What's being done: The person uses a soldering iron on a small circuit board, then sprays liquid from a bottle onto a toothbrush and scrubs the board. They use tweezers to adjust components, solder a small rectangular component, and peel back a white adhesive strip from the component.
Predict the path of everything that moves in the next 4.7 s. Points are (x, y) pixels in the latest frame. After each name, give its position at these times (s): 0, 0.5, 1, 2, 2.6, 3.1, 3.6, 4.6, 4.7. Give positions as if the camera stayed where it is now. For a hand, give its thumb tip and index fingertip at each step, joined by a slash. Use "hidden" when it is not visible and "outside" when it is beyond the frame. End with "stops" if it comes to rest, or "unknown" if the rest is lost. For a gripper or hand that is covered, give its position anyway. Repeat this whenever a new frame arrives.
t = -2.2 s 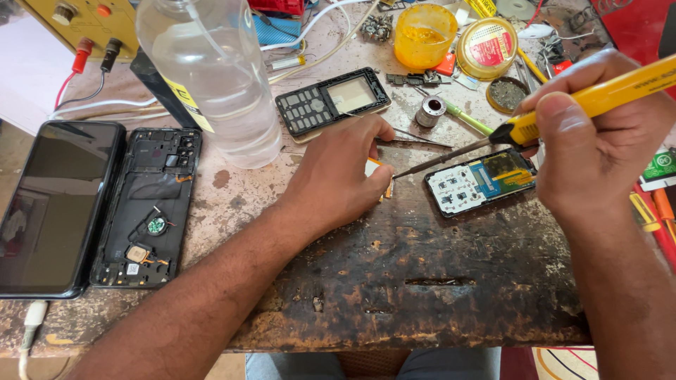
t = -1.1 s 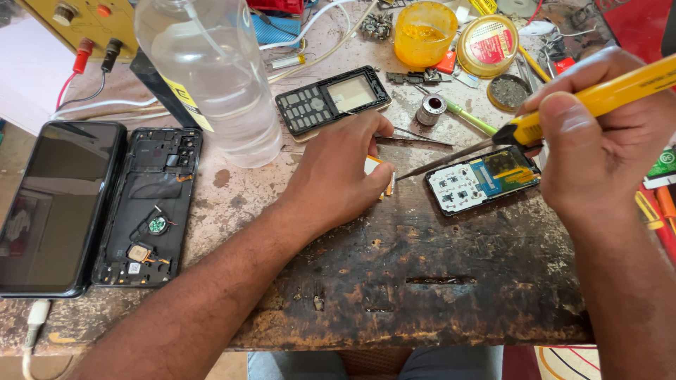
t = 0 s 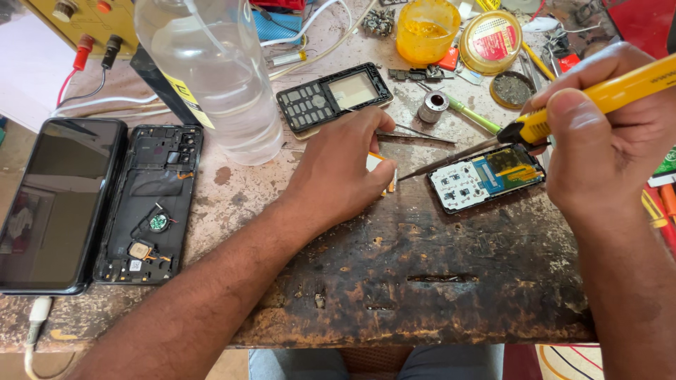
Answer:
yellow soldering iron: (538, 126) (536, 128) (537, 129) (535, 133) (535, 134) (531, 135) (531, 137) (546, 131) (575, 120)
right hand: (563, 99)/(555, 114) (566, 102)/(570, 108) (568, 106)/(566, 110) (558, 105)/(553, 122) (562, 104)/(552, 121) (551, 107)/(546, 124) (556, 110)/(550, 125) (579, 106)/(576, 114) (614, 98)/(596, 109)

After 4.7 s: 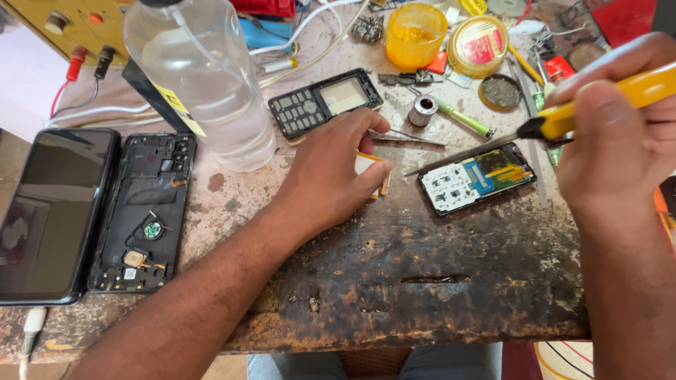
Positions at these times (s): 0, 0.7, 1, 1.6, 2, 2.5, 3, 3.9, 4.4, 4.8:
yellow soldering iron: (560, 120) outside outside (659, 8) stops
small white-backed LCD screen with orange edges: (369, 169) (373, 178) (382, 173) (424, 156) (421, 187) (426, 206) (437, 215) (467, 153) (487, 154) (484, 158)
left hand: (382, 168)/(377, 130) (389, 174)/(390, 147) (389, 154)/(395, 150) (431, 124)/(429, 129) (435, 157)/(433, 157) (439, 164)/(439, 171) (454, 178)/(449, 182) (424, 125)/(436, 121) (441, 151)/(464, 131) (442, 152)/(463, 136)
right hand: (598, 98)/(582, 109) outside outside (472, 138)/(460, 130) (462, 163)/(446, 160) (474, 171)/(458, 173) (480, 175)/(465, 181) (469, 165)/(487, 153) (481, 177)/(497, 172) (474, 179)/(491, 174)

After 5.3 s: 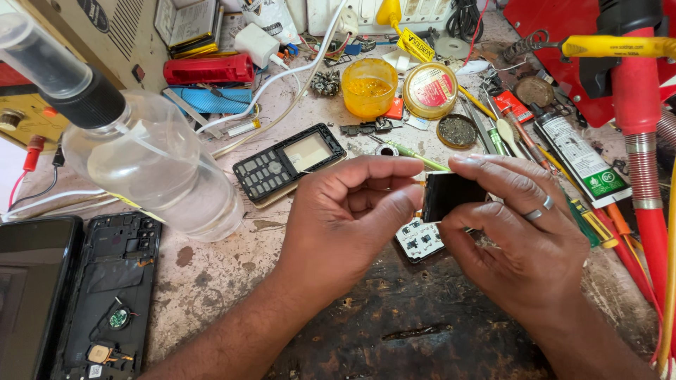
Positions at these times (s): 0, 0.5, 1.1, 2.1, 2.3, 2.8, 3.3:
small white-backed LCD screen with orange edges: (452, 196) (443, 204) (450, 225) (457, 224) (458, 223) (441, 225) (423, 203)
left hand: (412, 198)/(419, 174) (416, 197)/(428, 169) (412, 203)/(417, 206) (411, 206)/(418, 207) (412, 209)/(416, 209) (390, 211)/(393, 211) (399, 180)/(406, 187)
right hand: (442, 218)/(458, 212) (448, 223)/(456, 206) (459, 208)/(455, 198) (458, 208)/(456, 200) (454, 209)/(454, 200) (437, 216)/(436, 204) (434, 198)/(437, 195)

